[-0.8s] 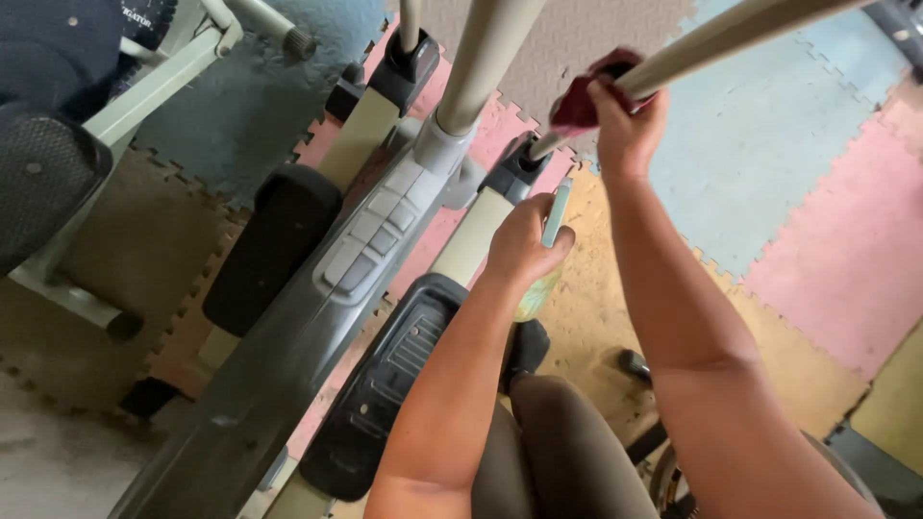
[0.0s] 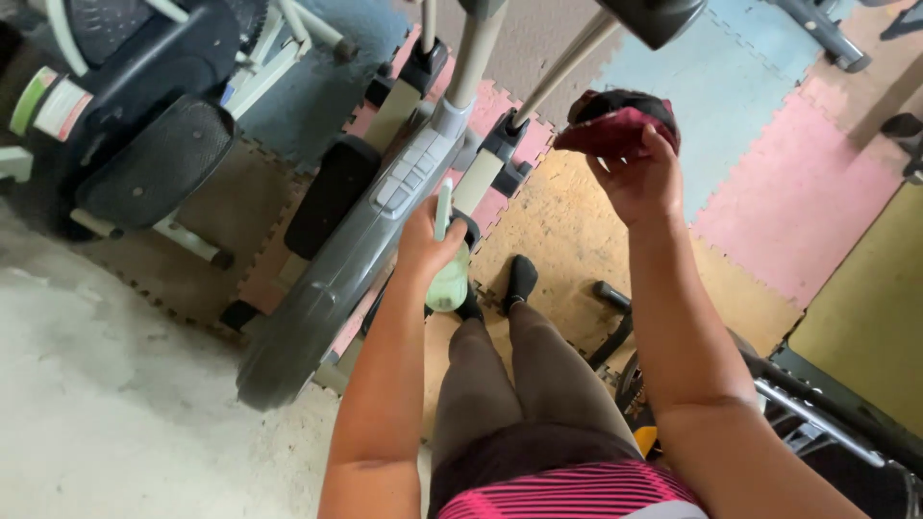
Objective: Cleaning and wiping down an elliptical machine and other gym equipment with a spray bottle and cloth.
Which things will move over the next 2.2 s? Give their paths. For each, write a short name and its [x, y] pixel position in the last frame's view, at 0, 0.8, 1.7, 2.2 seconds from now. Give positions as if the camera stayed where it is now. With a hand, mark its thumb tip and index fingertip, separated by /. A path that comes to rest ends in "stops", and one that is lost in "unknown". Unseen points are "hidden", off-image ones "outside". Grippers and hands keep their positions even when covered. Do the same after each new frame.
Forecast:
light green spray bottle: [447, 268] [461, 258] [467, 233] [458, 238]
dark red cleaning cloth: [617, 124] [466, 192] [490, 166] [475, 173]
left hand: [460, 222]/[450, 204] [467, 225]/[461, 222] [475, 203]/[467, 208] [469, 212]/[458, 216]
right hand: [655, 129]/[637, 121] [476, 208]/[471, 196] [497, 177]/[494, 168] [481, 190]/[476, 180]

